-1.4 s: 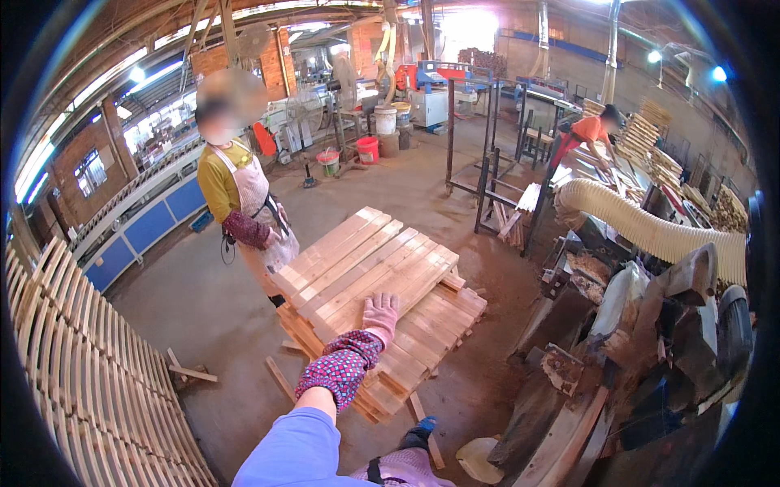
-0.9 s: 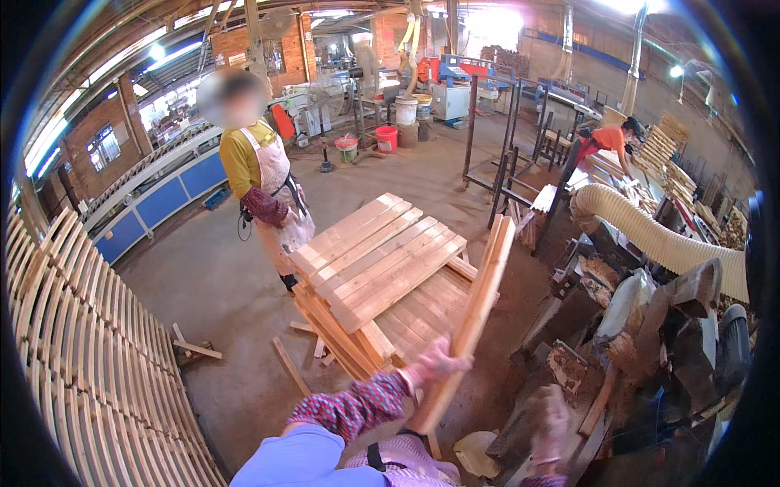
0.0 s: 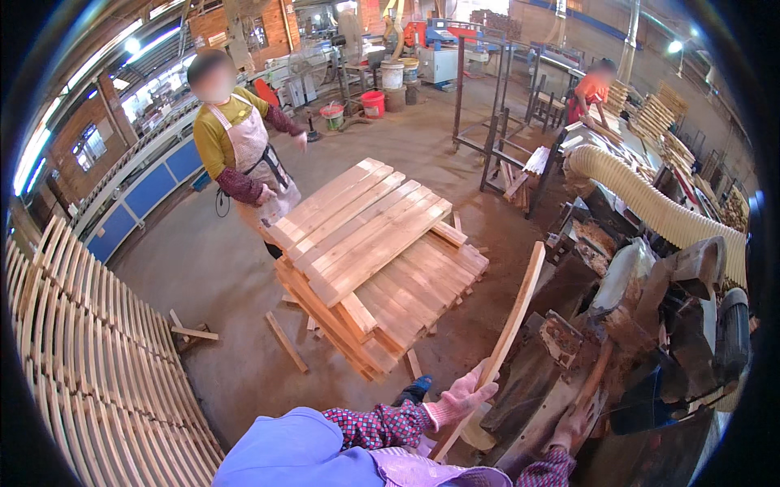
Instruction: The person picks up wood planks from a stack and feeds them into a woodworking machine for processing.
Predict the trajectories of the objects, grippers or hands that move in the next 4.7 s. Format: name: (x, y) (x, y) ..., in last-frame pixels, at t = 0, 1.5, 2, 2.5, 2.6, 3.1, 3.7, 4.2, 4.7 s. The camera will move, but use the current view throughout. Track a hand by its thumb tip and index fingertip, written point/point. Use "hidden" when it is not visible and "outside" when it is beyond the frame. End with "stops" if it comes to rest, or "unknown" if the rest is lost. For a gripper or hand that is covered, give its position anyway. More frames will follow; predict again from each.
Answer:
wood plank: (501, 349) (600, 366) hidden hidden hidden hidden hidden hidden hidden
wood plank: (390, 253) (429, 291) (536, 447) (602, 373) (598, 380) hidden hidden hidden hidden
wood plank: (379, 245) (424, 287) (537, 377) (528, 358) (526, 358) (545, 444) (602, 365) (617, 355) hidden
wood plank: (370, 236) (370, 236) (370, 236) (370, 236) (370, 236) (370, 236) (388, 262) (529, 414) (597, 372)
wood plank: (362, 229) (362, 229) (362, 229) (362, 229) (362, 229) (362, 229) (382, 255) (504, 365) (496, 356)
left hand: (496, 388)/(493, 360) (415, 311)/(416, 284) (506, 396)/(512, 376) (498, 378)/(500, 364) (502, 377)/(500, 357) (421, 303)/(419, 262) (391, 279)/(394, 257) (504, 387)/(505, 370) (497, 381)/(497, 362)
right hand: (573, 411)/(588, 402) (524, 388)/(530, 375) outside (573, 394)/(584, 390) (550, 394)/(561, 386) outside (568, 384)/(578, 382) (471, 474)/(499, 465) (573, 398)/(586, 390)

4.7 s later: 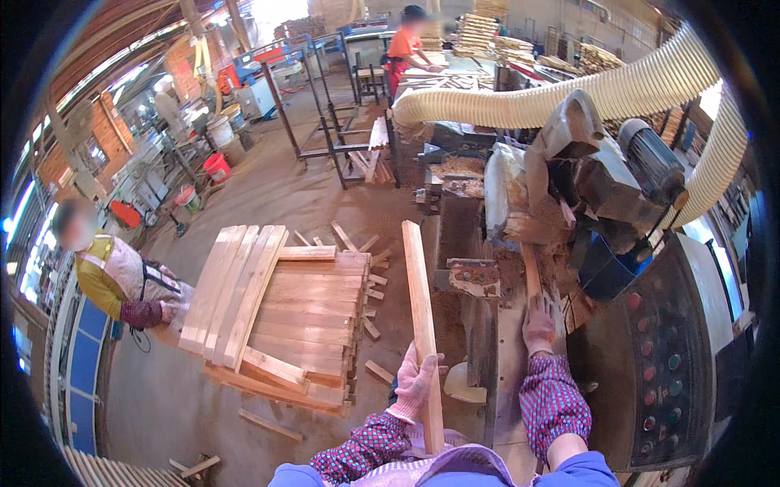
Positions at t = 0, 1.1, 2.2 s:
wood plank: (423, 331) (533, 278) hidden
wood plank: (255, 296) (266, 281) (524, 287)
wood plank: (241, 293) (255, 281) (410, 331)
left hand: (431, 355)/(423, 338) (260, 325)/(248, 302) (446, 362)/(430, 340)

